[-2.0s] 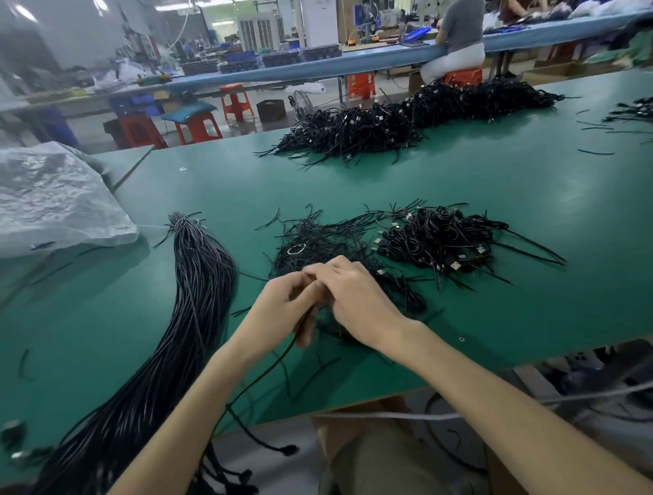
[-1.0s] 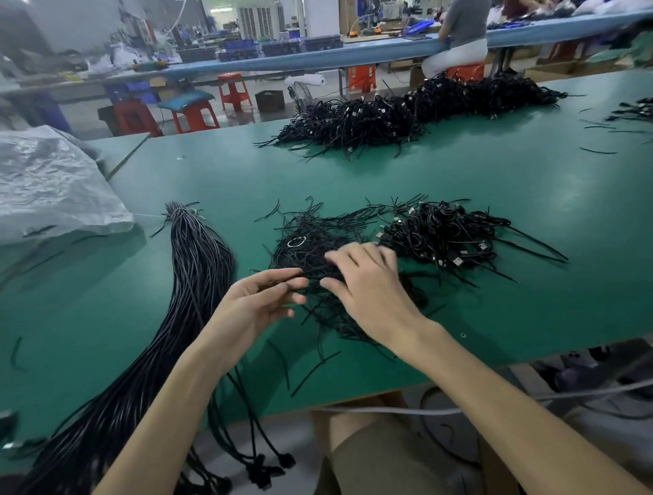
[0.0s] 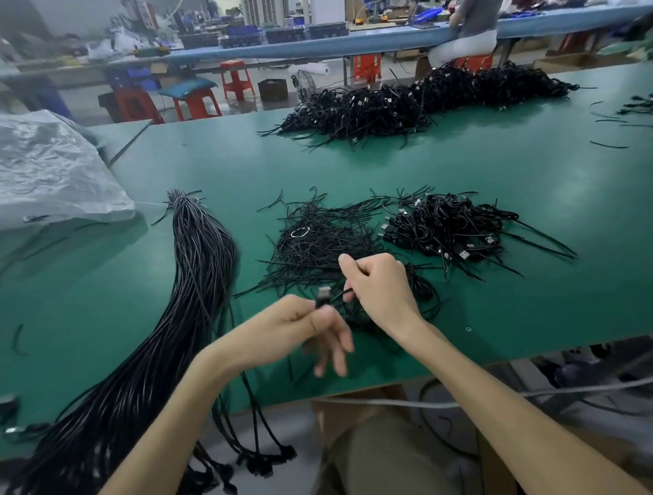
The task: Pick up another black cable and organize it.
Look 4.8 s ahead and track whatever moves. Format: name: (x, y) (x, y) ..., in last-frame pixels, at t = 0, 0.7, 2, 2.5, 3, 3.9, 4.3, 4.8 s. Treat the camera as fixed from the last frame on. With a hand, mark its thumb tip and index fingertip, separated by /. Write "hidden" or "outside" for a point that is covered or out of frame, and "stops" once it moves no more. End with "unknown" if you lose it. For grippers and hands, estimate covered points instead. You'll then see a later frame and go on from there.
black USB cable: (335, 298) (312, 286) (329, 294) (301, 279) (289, 280) (304, 288) (304, 295) (303, 303)
left hand: (337, 304)/(341, 345) (304, 260)/(342, 278) (330, 305)/(342, 333) (288, 253)/(323, 248) (283, 258)/(303, 278) (300, 291)/(307, 297) (300, 302)/(307, 310) (301, 307)/(295, 303)
right hand: (343, 255)/(354, 299) (320, 251)/(307, 284) (350, 227)/(351, 240) (312, 266)/(331, 269) (286, 299)/(295, 274) (297, 313)/(313, 305) (299, 325)/(293, 287) (329, 311)/(313, 295)

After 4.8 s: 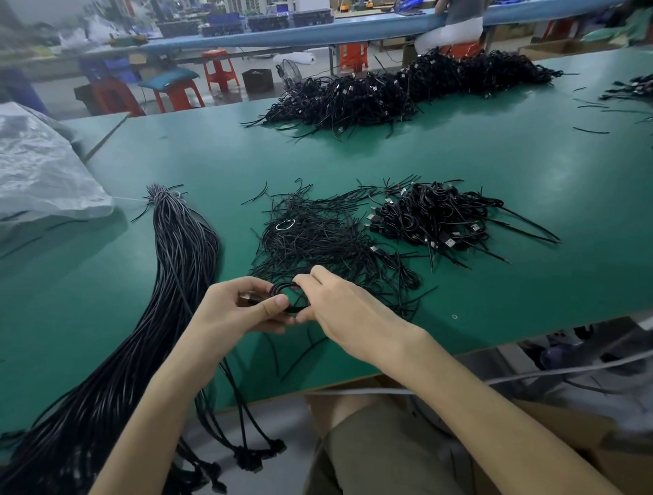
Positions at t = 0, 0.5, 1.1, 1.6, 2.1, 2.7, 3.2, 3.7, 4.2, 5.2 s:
black USB cable: (288, 296) (290, 297) (289, 258) (254, 221) (254, 219) (261, 224) (264, 226) (284, 232) (280, 235) (268, 240)
black twist tie: hidden hidden hidden hidden (320, 236) (272, 233) (269, 236) (275, 238) (272, 249) (277, 242)
left hand: (285, 301)/(280, 297) (295, 295)/(299, 298) (288, 251)/(275, 271) (247, 226)/(254, 245) (246, 225)/(254, 244) (255, 226)/(257, 247) (255, 223)/(257, 247) (276, 230)/(263, 261) (274, 232)/(262, 256) (269, 226)/(277, 248)
right hand: (314, 304)/(298, 288) (318, 303)/(307, 299) (303, 264)/(288, 251) (315, 236)/(322, 224) (320, 227)/(324, 231) (278, 224)/(278, 234) (275, 231)/(275, 241) (254, 240)/(259, 217) (268, 253)/(272, 248) (282, 235)/(283, 249)

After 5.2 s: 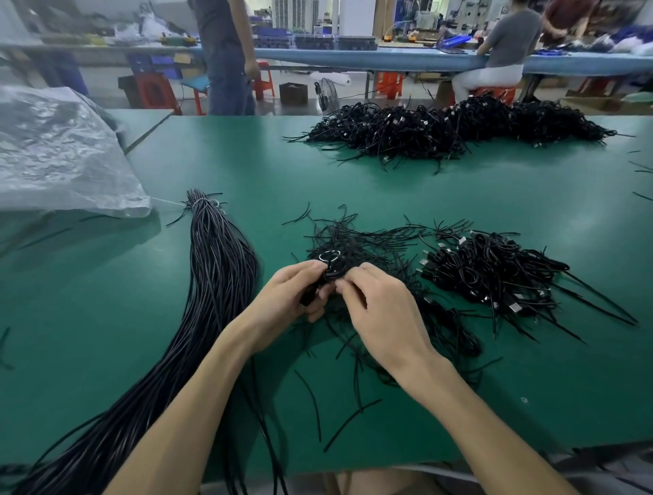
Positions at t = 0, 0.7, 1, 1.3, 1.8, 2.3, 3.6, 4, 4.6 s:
black USB cable: (322, 280) (349, 289) (365, 287) (344, 334) (357, 313) (361, 347) (499, 263) hidden hidden
black USB cable: hidden hidden hidden hidden hidden hidden (257, 354) (325, 385) (356, 304)
black twist tie: (333, 283) (364, 299) (373, 303) (361, 324) (373, 319) (382, 334) hidden hidden hidden
left hand: (326, 264)/(330, 288) (360, 305)/(344, 289) (363, 292)/(368, 289) (361, 310)/(346, 338) (366, 320)/(373, 312) (379, 315)/(362, 361) (267, 324)/(249, 343) (373, 341)/(363, 364) (278, 280)/(304, 268)
right hand: (342, 277)/(338, 292) (364, 306)/(371, 317) (373, 312)/(383, 326) (372, 335)/(376, 341) (381, 319)/(386, 329) (395, 331)/(401, 344) (465, 282)/(492, 254) (385, 348)/(335, 305) (447, 300)/(430, 310)

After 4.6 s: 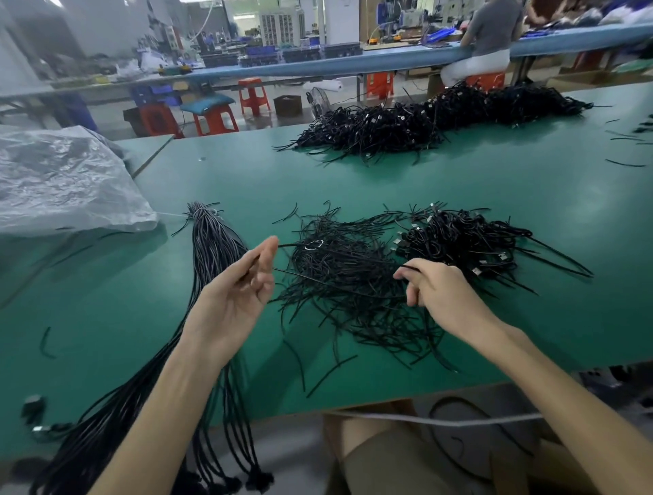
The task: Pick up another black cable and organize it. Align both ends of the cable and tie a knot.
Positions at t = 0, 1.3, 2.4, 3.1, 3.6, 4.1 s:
black USB cable: (326, 276) (326, 299) (340, 309) (288, 291) (336, 303) (316, 315)
left hand: (257, 259)/(279, 248) (309, 275)/(348, 274) (349, 314)/(350, 337) (277, 262)/(307, 274) (338, 306)/(351, 333) (312, 283)/(340, 292)
right hand: (407, 267)/(395, 277) (338, 275)/(360, 326) (336, 274)/(362, 310) (315, 310)/(346, 334) (338, 276)/(344, 310) (324, 305)/(333, 307)

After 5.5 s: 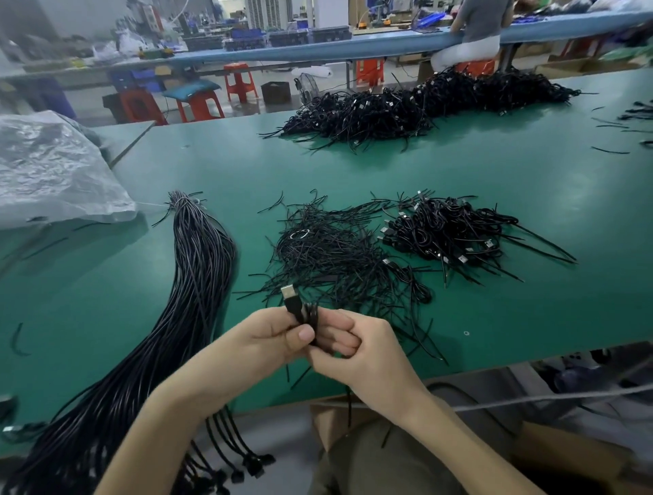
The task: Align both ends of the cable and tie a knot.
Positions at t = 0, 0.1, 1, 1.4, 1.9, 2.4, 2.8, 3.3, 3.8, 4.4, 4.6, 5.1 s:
black USB cable: (308, 318) (306, 314) (286, 327) (302, 323) (307, 330) (312, 340) (314, 316) (270, 274) (276, 277) (276, 278) (292, 281) (307, 285)
black twist tie: hidden hidden hidden hidden hidden hidden hidden hidden (339, 294) (306, 290) (298, 291) (302, 301)
left hand: (317, 329)/(344, 325) (311, 324)/(336, 322) (296, 348)/(292, 350) (304, 335)/(313, 324) (312, 345)/(310, 334) (309, 332)/(299, 348) (309, 317)/(296, 331) (264, 280)/(272, 302) (267, 284)/(275, 308) (269, 286)/(274, 308) (287, 285)/(285, 312) (294, 282)/(294, 310)
right hand: (308, 348)/(302, 323) (306, 342)/(302, 321) (282, 352)/(285, 344) (295, 351)/(292, 326) (298, 355)/(298, 340) (318, 340)/(318, 346) (316, 319)/(312, 311) (322, 300)/(346, 288) (342, 289)/(347, 293) (310, 286)/(314, 295) (303, 289)/(306, 301) (305, 303)/(312, 313)

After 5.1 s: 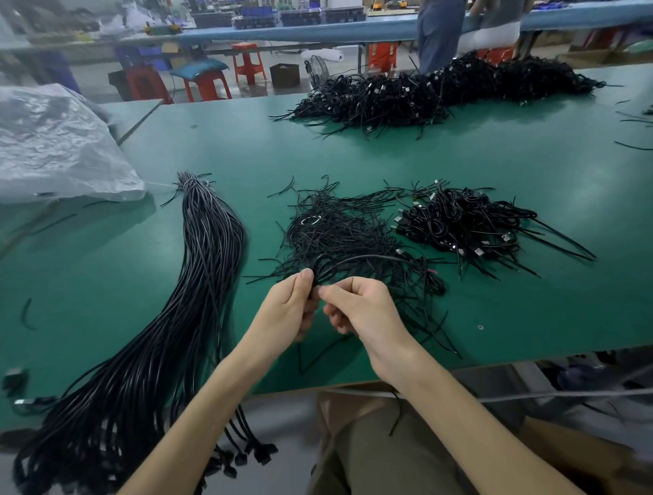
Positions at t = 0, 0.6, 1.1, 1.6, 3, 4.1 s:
black USB cable: (321, 272) (332, 305) (330, 290) (338, 290) (336, 274) (368, 279)
black twist tie: (315, 288) (322, 318) (329, 301) (343, 292) (334, 285) (359, 280)
left hand: (308, 269)/(308, 297) (327, 295)/(312, 329) (322, 282)/(319, 317) (311, 283)/(326, 287) (334, 270)/(344, 280) (344, 272)/(344, 279)
right hand: (319, 291)/(326, 300) (323, 327)/(311, 275) (333, 300)/(338, 316) (347, 289)/(353, 300) (332, 289)/(339, 299) (365, 287)/(367, 270)

